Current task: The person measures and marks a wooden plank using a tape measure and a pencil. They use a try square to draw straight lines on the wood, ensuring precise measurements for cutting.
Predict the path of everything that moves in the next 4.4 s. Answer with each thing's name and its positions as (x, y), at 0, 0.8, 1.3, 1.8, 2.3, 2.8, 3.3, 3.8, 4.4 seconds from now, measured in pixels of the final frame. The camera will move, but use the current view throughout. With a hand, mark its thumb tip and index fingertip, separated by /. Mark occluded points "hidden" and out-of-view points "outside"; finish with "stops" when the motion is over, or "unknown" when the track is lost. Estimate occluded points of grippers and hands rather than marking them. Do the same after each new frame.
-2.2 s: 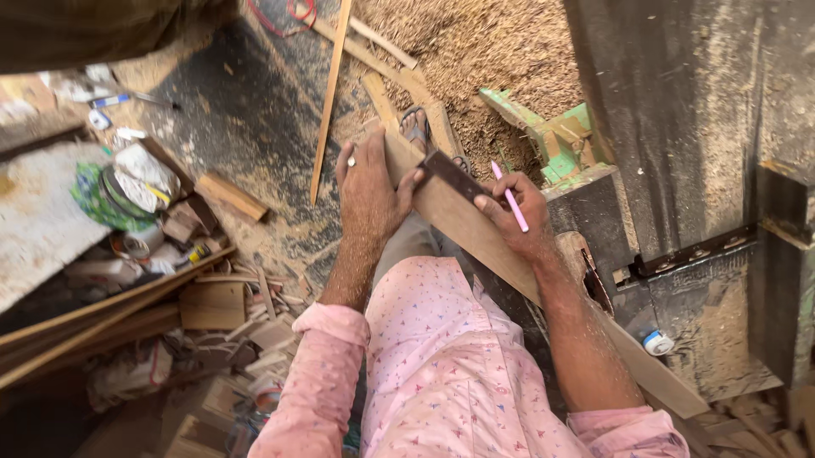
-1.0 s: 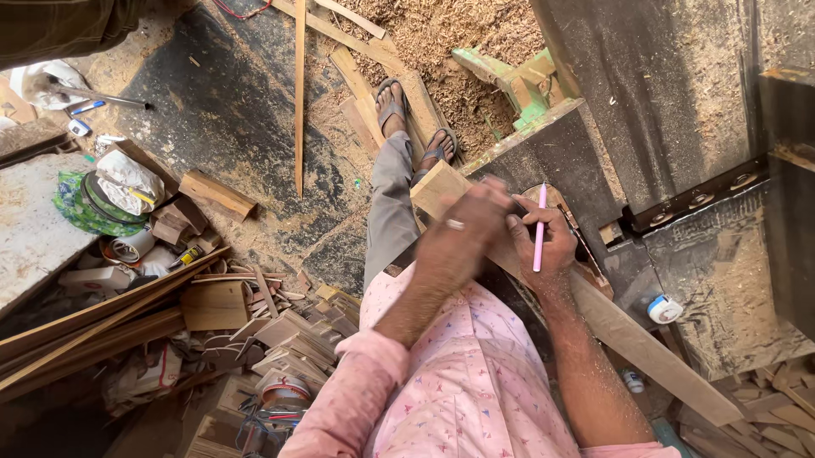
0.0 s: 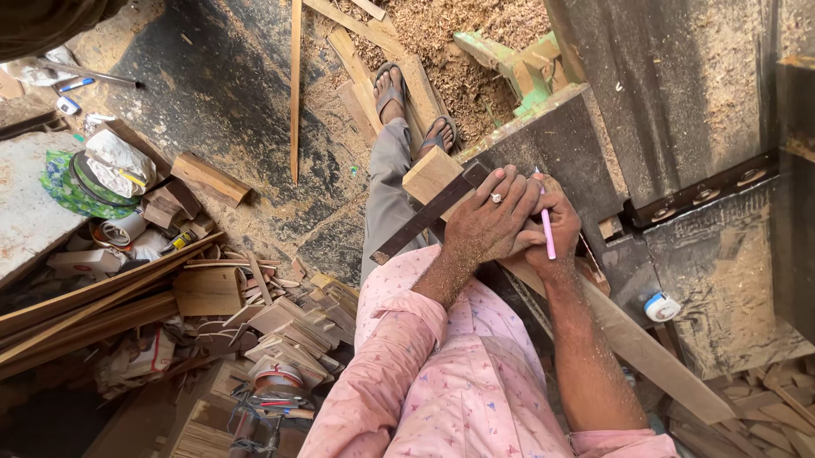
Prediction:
long wooden plank: (581, 290) (580, 289) (580, 288) (579, 286) (554, 280) (559, 287) (542, 270) (550, 276) (574, 286)
dark metal try square: (436, 207) (434, 208) (434, 209) (434, 206) (432, 209) (416, 225) (434, 208) (428, 201) (426, 193)
pink pen: (545, 219) (546, 215) (545, 215) (547, 218) (560, 234) (440, 194) (477, 157) (559, 184) (544, 202)
left hand: (550, 241)/(533, 177) (548, 238)/(534, 177) (547, 235)/(532, 174) (549, 233)/(534, 171) (532, 216)/(529, 175) (529, 203)/(537, 165) (534, 222)/(526, 188) (523, 203)/(520, 179) (519, 200)/(516, 173)
right hand: (519, 213)/(532, 209) (518, 208)/(535, 206) (517, 209)/(532, 203) (519, 212)/(534, 203) (519, 217)/(510, 220) (422, 214)/(430, 202) (459, 165)/(471, 160) (539, 174)/(537, 160) (524, 193)/(524, 173)

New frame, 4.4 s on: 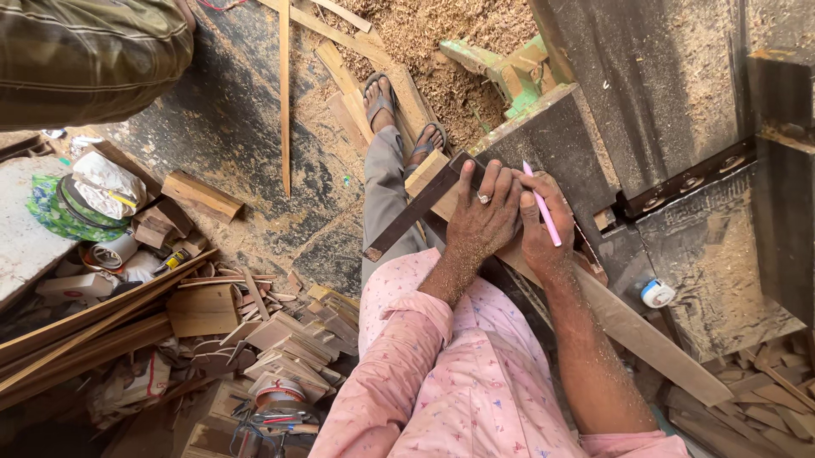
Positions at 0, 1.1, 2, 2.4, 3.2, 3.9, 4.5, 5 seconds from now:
long wooden plank: (576, 286) (578, 284) (578, 289) (540, 275) (599, 311) (588, 317) (586, 303) (581, 293)
dark metal try square: (425, 201) (426, 201) (410, 223) (422, 205) (416, 185) (403, 163) (347, 270) (422, 235)
pink pen: (542, 205) (543, 204) (433, 192) (460, 147) (636, 344) (594, 316) (603, 309) (604, 305)
left hand: (517, 205)/(513, 178) (515, 204)/(512, 175) (525, 208)/(522, 177) (523, 208)/(520, 176) (423, 187)/(404, 178) (414, 171)/(380, 191) (409, 156)/(369, 176) (485, 257)/(415, 206)
right hand: (523, 197)/(521, 178) (519, 197)/(522, 179) (416, 210)/(421, 195) (441, 156)/(450, 154) (627, 332)/(627, 319) (556, 319)/(598, 300) (582, 311)/(595, 294) (578, 302)/(607, 278)

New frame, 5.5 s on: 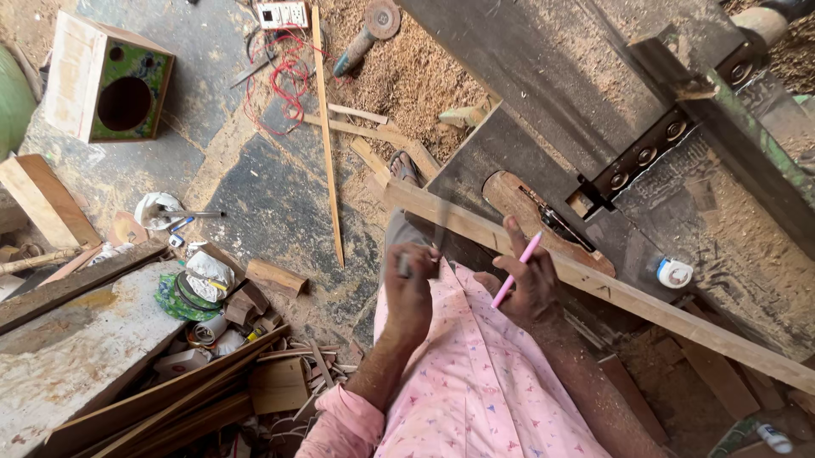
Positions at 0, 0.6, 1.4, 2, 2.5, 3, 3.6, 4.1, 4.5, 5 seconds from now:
long wooden plank: (586, 280) (604, 288) (596, 279) (588, 267) (583, 260) (584, 264) (581, 262) (581, 259) (581, 259) (585, 269)
dark metal try square: (439, 235) (456, 179) (455, 180) (477, 167) (484, 164) (484, 159) (483, 170) stops
pink pen: (517, 268) (525, 267) (510, 260) (514, 252) (517, 252) (518, 252) (521, 249) (522, 247) (523, 248) (484, 206)
left hand: (420, 254)/(422, 259) (491, 274)/(512, 238) (468, 270)/(485, 260) (482, 239)/(504, 216) (487, 237)/(510, 216) (452, 223)/(485, 207) (486, 258)/(511, 224) (484, 259)/(513, 222) (484, 259)/(513, 223) (478, 263)/(492, 246)
right hand: (481, 275)/(503, 253) (496, 281)/(516, 253) (498, 259)/(508, 248) (491, 252)/(502, 234) (493, 253)/(505, 236) (493, 253)/(506, 237) (494, 248)/(511, 241) (498, 248)/(511, 240) (499, 248)/(512, 240) (471, 210)/(460, 201)

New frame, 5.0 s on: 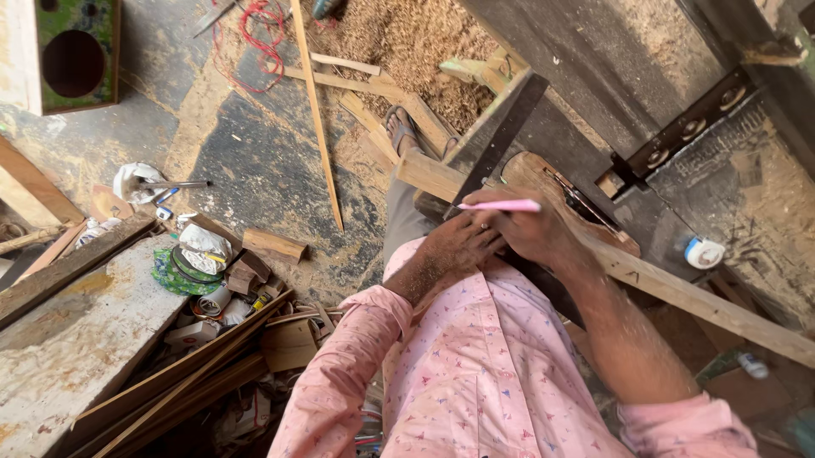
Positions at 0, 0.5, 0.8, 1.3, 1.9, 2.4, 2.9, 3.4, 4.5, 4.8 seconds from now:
long wooden plank: (609, 261) (616, 263) (636, 275) (617, 260) (611, 264) (611, 259) (611, 264) (609, 263) (619, 259) (631, 265)
dark metal try square: (499, 144) (508, 131) (507, 133) (508, 129) (495, 146) (498, 141) (484, 134) (483, 132) (485, 126) (493, 114)
pink pen: (500, 205) (462, 174) (465, 161) (455, 176) (546, 225) (530, 248) (524, 233) (524, 233) (473, 172) (440, 158)
left hand: (490, 255)/(505, 235) (489, 250)/(510, 229) (493, 249)/(522, 222) (489, 247)/(505, 229) (488, 243)/(519, 214) (488, 239)/(518, 214) (479, 228)/(507, 202) (478, 227)/(504, 202) (472, 228)/(490, 216) (470, 227)/(491, 214)
right hand: (486, 210)/(472, 199) (452, 197)/(458, 188) (460, 176)/(473, 171) (443, 195)/(451, 187) (528, 212)/(523, 200) (518, 238)/(524, 236) (505, 227)/(515, 221) (504, 227)/(513, 219) (467, 190)/(465, 193) (431, 178)/(434, 170)

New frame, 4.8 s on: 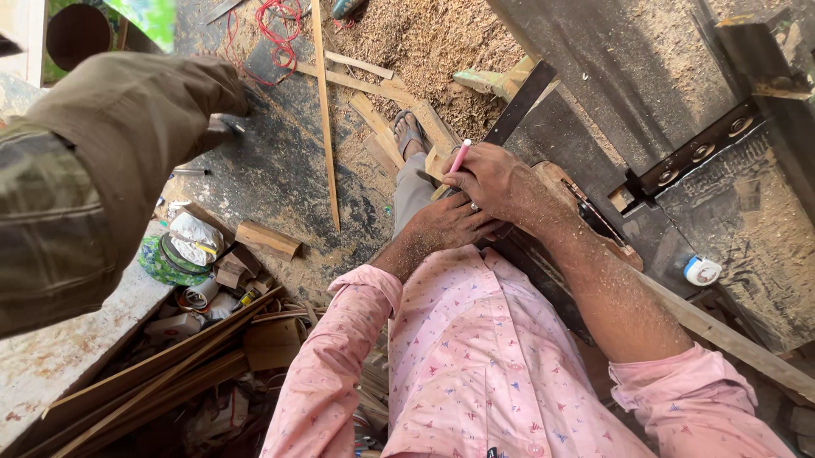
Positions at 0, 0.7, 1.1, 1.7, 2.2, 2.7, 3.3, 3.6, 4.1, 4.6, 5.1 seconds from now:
long wooden plank: (634, 277) (650, 288) (555, 234) (611, 264) (576, 247) (600, 260) (644, 257) (627, 268) (642, 271) (666, 260) (681, 265)
dark metal try square: (508, 121) (512, 115) (513, 111) (477, 120) (520, 125) (659, 235) (738, 325) (748, 310) (752, 295) (750, 292) (738, 292)
pink pen: (458, 159) (459, 161) (471, 142) (643, 282) (522, 236) (589, 292) (689, 378) (697, 350) (718, 365) (703, 357) (714, 365)
left hand: (477, 231)/(498, 219) (479, 226)/(503, 212) (485, 228)/(512, 206) (472, 208)/(491, 188) (480, 227)/(501, 211) (559, 315)/(584, 314) (650, 331)/(664, 316) (654, 314)/(694, 323) (670, 308)/(709, 322) (681, 321)/(721, 334) (688, 327)/(721, 337)
right hand: (448, 178)/(451, 171) (448, 177)/(458, 171) (462, 158)/(471, 152) (618, 281)/(640, 268) (525, 229)/(524, 223) (562, 284)/(600, 268) (698, 349)/(694, 356) (707, 331)/(704, 334) (701, 347)/(734, 350) (679, 335)/(727, 338) (692, 342)/(733, 340)

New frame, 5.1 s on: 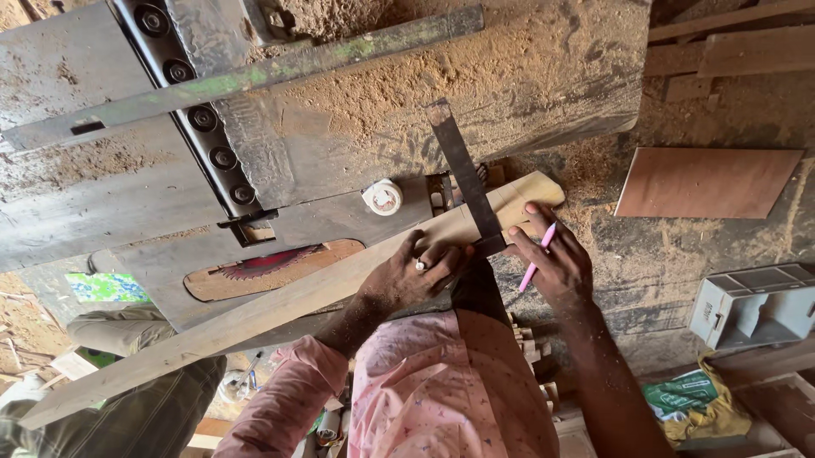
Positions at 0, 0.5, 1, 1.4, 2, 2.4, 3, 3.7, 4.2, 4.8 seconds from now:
long wooden plank: (306, 295) (294, 300) (295, 297) (294, 297) (297, 294) (290, 304) (300, 296) (296, 293) (301, 288) (304, 287)
dark metal try square: (466, 176) (462, 172) (457, 169) (456, 165) (456, 167) (391, 295) (487, 252) (490, 251) stops
pink pen: (536, 257) (534, 260) (530, 258) (531, 256) (530, 254) (548, 253) (545, 253) (540, 255) (531, 262) (522, 248)
left hand: (442, 269)/(474, 250) (465, 265)/(485, 241) (458, 268)/(480, 243) (457, 268)/(480, 242) (451, 270)/(471, 244) (337, 312)/(349, 293) (442, 232)/(441, 202) (455, 240)/(444, 195) stops
right hand: (504, 249)/(510, 225) (504, 250)/(508, 231) (502, 247)/(503, 230) (503, 248)/(504, 232) (500, 249)/(503, 230) (520, 236)/(526, 215) (512, 235)/(521, 217) (511, 245)/(522, 213) (509, 235)/(515, 222) (497, 231)/(499, 216)

